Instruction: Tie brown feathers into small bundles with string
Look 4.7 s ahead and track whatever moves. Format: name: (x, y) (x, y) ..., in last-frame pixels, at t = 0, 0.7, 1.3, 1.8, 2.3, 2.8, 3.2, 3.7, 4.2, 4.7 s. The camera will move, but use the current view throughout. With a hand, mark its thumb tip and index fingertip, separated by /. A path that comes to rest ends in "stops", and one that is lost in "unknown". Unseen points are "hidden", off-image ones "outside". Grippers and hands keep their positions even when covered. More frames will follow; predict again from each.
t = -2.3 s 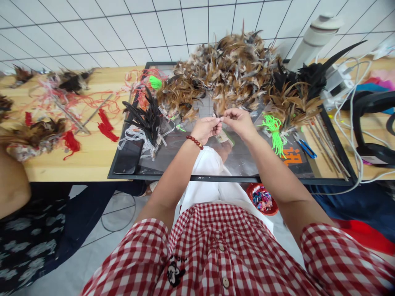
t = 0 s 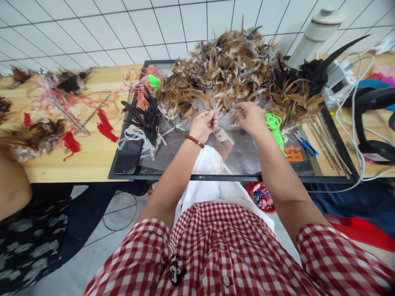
small bunch of brown feathers: (209, 104) (214, 107) (219, 106) (217, 105) (217, 107) (221, 107) (221, 107) (206, 103) (216, 107) (216, 107)
left hand: (216, 108)/(216, 113) (220, 108)/(218, 114) (227, 115)/(225, 121) (225, 113)/(224, 117) (224, 117)/(224, 119) (228, 122)/(228, 125) (228, 118)/(226, 122) (212, 108)/(212, 110) (219, 115)/(221, 116) (225, 113)/(222, 118)
right hand: (238, 114)/(233, 111) (232, 100)/(235, 105) (223, 107)/(225, 109) (222, 108)/(228, 113) (219, 114)/(223, 115) (222, 115)/(227, 121) (220, 110)/(227, 118) (225, 127)/(227, 128) (217, 109)/(223, 115) (220, 108)/(223, 112)

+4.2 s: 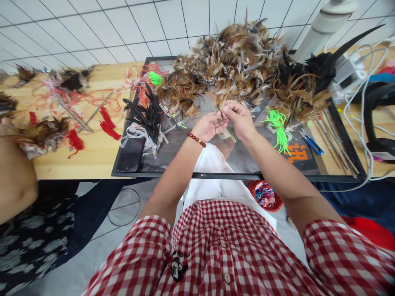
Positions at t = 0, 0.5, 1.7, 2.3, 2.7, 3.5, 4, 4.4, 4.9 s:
small bunch of brown feathers: (218, 104) (218, 104) (219, 101) (194, 98) (194, 98) (217, 101) (221, 101) (201, 96) (201, 96)
left hand: (221, 112)/(222, 113) (227, 111)/(224, 115) (224, 110)/(222, 112) (203, 100)/(203, 104) (200, 101)/(202, 104) (222, 107)/(221, 110) (228, 113)/(226, 118) (209, 101)/(209, 106) (208, 103)/(208, 106)
right hand: (218, 106)/(224, 113) (221, 105)/(225, 109) (222, 109)/(229, 109) (225, 111)/(222, 114) (229, 121)/(226, 120) (218, 105)/(222, 108) (219, 108)/(224, 114) (220, 112)/(218, 112) (219, 109)/(218, 112)

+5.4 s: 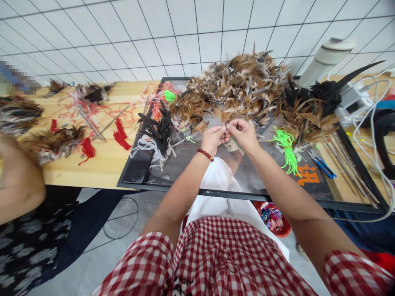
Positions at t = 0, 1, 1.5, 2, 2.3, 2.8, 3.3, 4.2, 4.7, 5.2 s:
small bunch of brown feathers: (221, 117) (212, 114) (202, 113) (211, 114) (220, 116) (214, 113) (207, 113) (226, 117) (209, 113) (218, 116)
left hand: (229, 125)/(228, 130) (218, 117)/(218, 125) (206, 114)/(209, 119) (219, 117)/(218, 124) (227, 123)/(224, 129) (222, 121)/(220, 126) (217, 119)/(217, 124) (223, 130)/(223, 134) (216, 119)/(217, 123) unknown
right hand: (226, 126)/(228, 128) (236, 130)/(238, 129) (228, 115)/(227, 117) (229, 123)/(224, 124) (228, 123)/(227, 128) (233, 109)/(233, 113) (229, 118)/(226, 119) (231, 126)/(227, 128) (227, 122)/(227, 121) (227, 127)/(225, 130)

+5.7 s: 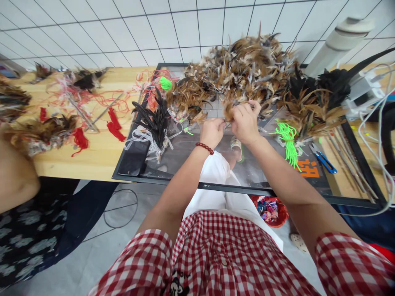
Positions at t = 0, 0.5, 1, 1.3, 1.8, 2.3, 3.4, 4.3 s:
small bunch of brown feathers: (227, 111) (220, 107) (221, 107) (222, 106) (233, 109) (218, 115) (214, 124) (224, 132)
left hand: (225, 123)/(225, 128) (224, 116)/(225, 117) (225, 116)/(226, 118) (227, 115)/(226, 121) (240, 123)/(234, 129) (220, 120)/(220, 127) (213, 105)/(215, 110) (234, 116)/(233, 125)
right hand: (233, 115)/(228, 115) (223, 119)/(226, 115) (223, 119)/(228, 110) (221, 122)/(225, 119) (228, 114)/(232, 117) (223, 125)/(212, 119) (224, 118)/(224, 123) (231, 117)/(232, 120)

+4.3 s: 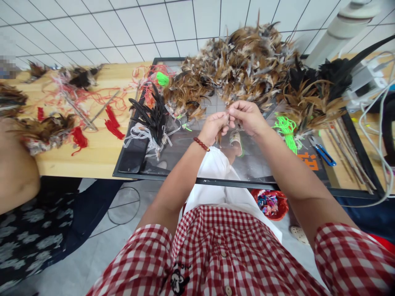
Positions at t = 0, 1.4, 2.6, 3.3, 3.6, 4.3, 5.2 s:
small bunch of brown feathers: (222, 127) (216, 126) (221, 117) (222, 122) (222, 121) (223, 121) (224, 124)
left hand: (232, 110)/(232, 120) (220, 106)/(221, 113) (224, 105)/(224, 112) (229, 106)/(226, 115) stops
right hand: (229, 111)/(231, 114) (220, 117)/(222, 118) (228, 108)/(229, 111) (224, 111)/(222, 106) (224, 111)/(222, 108) (226, 109)/(228, 111) (228, 106)/(225, 109)

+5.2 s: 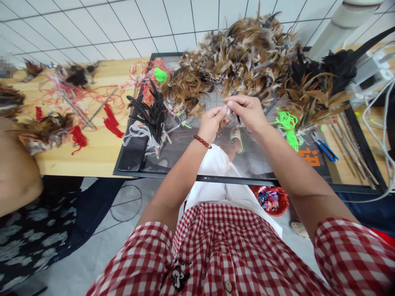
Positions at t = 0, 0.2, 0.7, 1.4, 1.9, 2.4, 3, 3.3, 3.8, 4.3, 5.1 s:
small bunch of brown feathers: (223, 120) (225, 120) (223, 120) (219, 116) (217, 113) (220, 116) (228, 120) (229, 122) (216, 120) (223, 112) (221, 117)
left hand: (229, 102)/(227, 112) (233, 103)/(230, 113) (228, 103)/(226, 113) (219, 97)/(220, 106) (218, 98)/(219, 106) (222, 103)/(222, 108) (234, 105)/(229, 116) (238, 107)/(233, 117) (218, 97)/(219, 107) (227, 102)/(225, 110) (224, 103)/(223, 111)
right hand: (228, 102)/(224, 105) (229, 102)/(227, 109) (234, 96)/(235, 100) (233, 106)/(231, 108) (219, 110)/(225, 115) (218, 112)/(223, 118) (226, 106)/(223, 109) (224, 103)/(231, 110) (235, 120)/(243, 116) (230, 117)/(232, 115) (228, 103)/(233, 106)

